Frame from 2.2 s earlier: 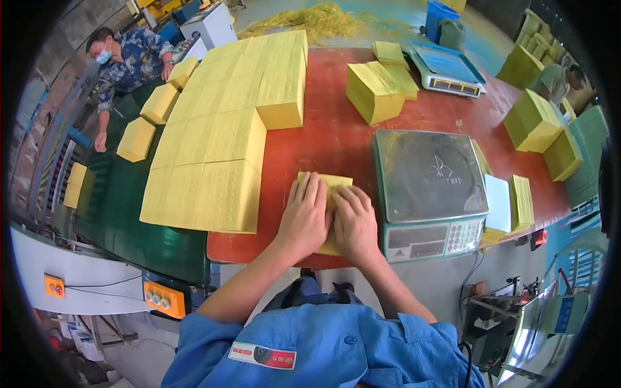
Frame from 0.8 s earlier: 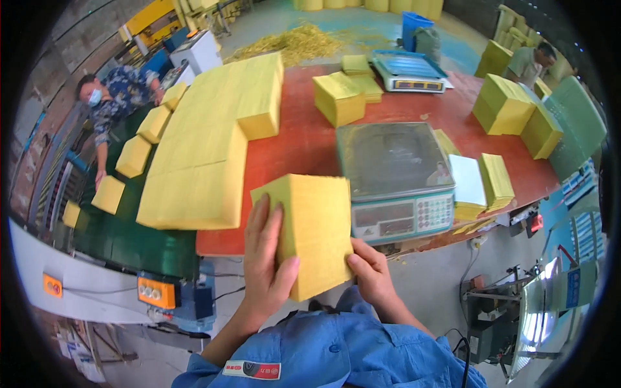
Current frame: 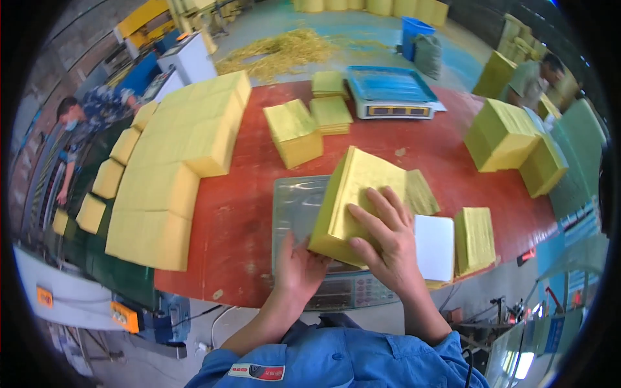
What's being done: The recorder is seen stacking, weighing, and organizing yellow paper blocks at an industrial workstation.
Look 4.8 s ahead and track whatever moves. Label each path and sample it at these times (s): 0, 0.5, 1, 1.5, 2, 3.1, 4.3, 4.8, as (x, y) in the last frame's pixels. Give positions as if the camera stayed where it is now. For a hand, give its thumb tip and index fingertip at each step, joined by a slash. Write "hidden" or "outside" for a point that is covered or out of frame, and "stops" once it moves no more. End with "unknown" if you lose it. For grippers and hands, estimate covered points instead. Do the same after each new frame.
yellow embossed paper block: (208, 152) (208, 152) (203, 142) (226, 141) (246, 192) (228, 284) (230, 268) (360, 171)
left hand: (298, 231)/(325, 225) (225, 225)/(239, 208) (199, 156)/(203, 148) (221, 162)/(214, 158) (235, 211)/(226, 198) (211, 298)/(217, 288) (191, 282)/(221, 259) (321, 147)/(339, 160)
right hand: (356, 242)/(357, 209) (330, 257)/(322, 230) (206, 156)/(199, 142) (212, 133)/(210, 129) (239, 163)/(243, 158) (246, 294)/(263, 296) (274, 306)/(302, 251) (414, 172)/(396, 171)

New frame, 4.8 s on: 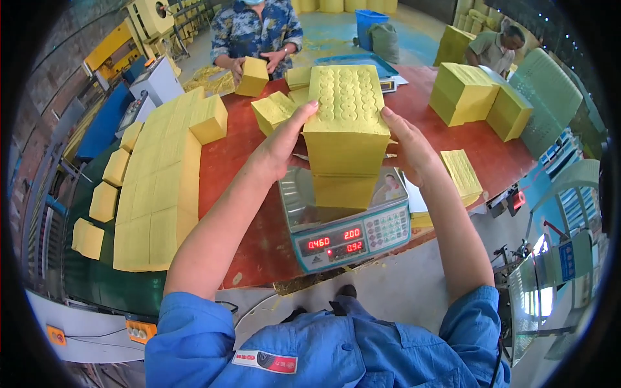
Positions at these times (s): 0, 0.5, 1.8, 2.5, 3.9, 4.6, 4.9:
yellow embossed paper block: (344, 189) (344, 189) (343, 174) (340, 163) stops
thin bunch of yellow embossed sheets: hidden hidden hidden hidden (326, 88) (375, 172) (425, 194)
left hand: (315, 102)/(326, 121) (316, 103)/(324, 127) (299, 138)/(305, 133) (301, 254)/(322, 228) (333, 120)/(330, 104) (385, 226)/(392, 223) (417, 224)/(424, 201)
right hand: (385, 108)/(372, 120) (383, 112)/(370, 123) (373, 130)/(351, 128) (411, 232)/(393, 213) (405, 208)/(387, 209) (432, 200)/(396, 194) (441, 215)/(433, 197)

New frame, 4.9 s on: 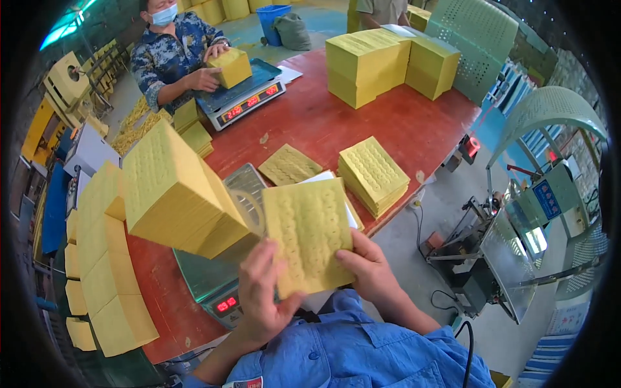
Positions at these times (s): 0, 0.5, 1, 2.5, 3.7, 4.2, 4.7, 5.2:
yellow embossed paper block: (221, 225) (221, 225) (221, 225) (221, 225) (238, 268) (223, 272) (237, 273) (263, 284)
yellow embossed paper block: (173, 189) (173, 189) (173, 189) (173, 189) (189, 222) (174, 228) (178, 223) (210, 234)
thin bunch of yellow embossed sheets: (308, 236) (372, 175) (367, 173) (375, 172) stops
left hand: (300, 281)/(292, 261) (354, 187)/(339, 171) (350, 185)/(348, 170) (123, 221)/(140, 200) (149, 211)/(171, 187) (130, 247)/(151, 224) (152, 222)/(176, 208) (187, 255)/(212, 238)
right hand: (336, 254)/(325, 230) (394, 178)/(387, 165) (388, 173)/(384, 157) (251, 195)/(243, 185) (234, 200)/(230, 186) (250, 241)/(247, 223) (286, 265)/(279, 255) (291, 258)/(276, 259)

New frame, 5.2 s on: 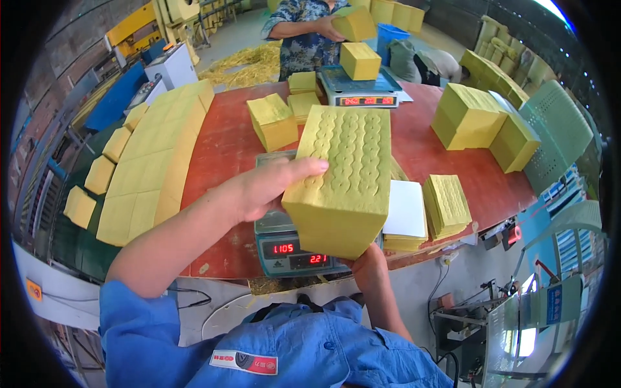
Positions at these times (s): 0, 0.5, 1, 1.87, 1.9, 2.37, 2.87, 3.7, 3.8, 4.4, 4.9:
yellow embossed paper block: (335, 242) hidden hidden (485, 198) (487, 198) (490, 192) (493, 173) (496, 170) (496, 170) (491, 164) hidden
yellow embossed paper block: (342, 170) (404, 210) (508, 193) (508, 152) (510, 151) (515, 148) (514, 133) (516, 128) (515, 127) (515, 130) hidden
left hand: (329, 170)/(336, 175) (395, 223)/(385, 198) (508, 191)/(497, 184) (507, 157)/(493, 140) (507, 156)/(497, 135) (500, 183)/(515, 161) (501, 162)/(514, 142) (505, 159)/(516, 140) (505, 158)/(516, 140) (513, 182)/(523, 164) (475, 211)/(477, 190)
right hand: (363, 234)/(349, 230) (398, 248)/(385, 238) (489, 233)/(481, 221) (499, 189)/(492, 188) (500, 190)/(494, 189) (482, 199)/(484, 200) (483, 180)/(490, 180) (484, 179)/(492, 179) (484, 179)/(491, 178) (488, 181)/(491, 178) (490, 185)/(492, 178)

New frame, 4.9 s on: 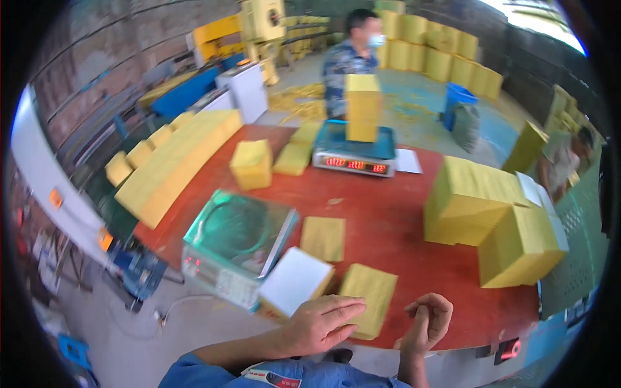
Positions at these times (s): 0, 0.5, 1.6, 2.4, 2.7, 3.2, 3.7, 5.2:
yellow embossed paper block: hidden (108, 215) (148, 200) (161, 246) (154, 236) (221, 205) (220, 207) (236, 214)
yellow embossed paper block: hidden (169, 177) (169, 177) (169, 177) (169, 177) (169, 177) (169, 177) (179, 211)
left hand: (353, 327)/(364, 307) (149, 310)/(144, 297) (155, 207)/(154, 193) (153, 256)/(160, 236) (152, 244)/(159, 234) (211, 214)/(230, 212) (185, 229)/(205, 240) (168, 221)/(170, 200)
right hand: (422, 308)/(428, 300) (184, 288)/(184, 281) (162, 199)/(163, 188) (172, 274)/(176, 269) (151, 262)/(157, 256) (213, 216)/(213, 203) (220, 219)/(218, 207) (181, 194)/(185, 191)

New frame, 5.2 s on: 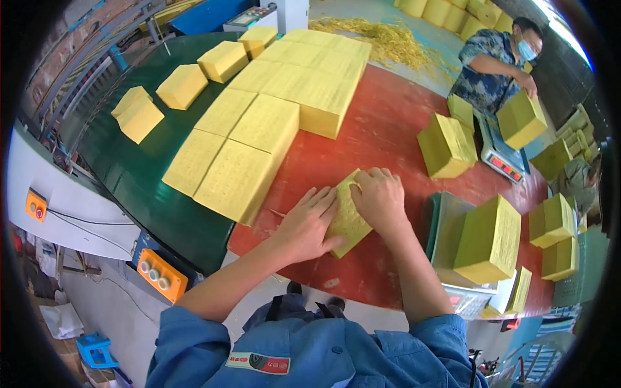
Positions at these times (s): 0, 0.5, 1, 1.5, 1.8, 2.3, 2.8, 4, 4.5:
yellow embossed paper block: (347, 213) (357, 261) (348, 273) (330, 277) (329, 284) (462, 265) (517, 210) (509, 211) (519, 219)
left hand: (339, 239)/(337, 197) (324, 278)/(337, 246) (327, 286)/(334, 272) (312, 298)/(319, 284) (308, 308)/(306, 282) (424, 295)/(425, 258) (523, 201)/(508, 200) (518, 197)/(506, 197) (533, 208)/(511, 205)
right hand: (355, 184)/(362, 179) (381, 257)/(391, 256) (373, 286)/(385, 282) (364, 301)/(358, 299) (366, 311)/(360, 293) (490, 320)/(492, 288) (529, 251)/(519, 235) (521, 247)/(511, 235) (531, 256)/(519, 241)

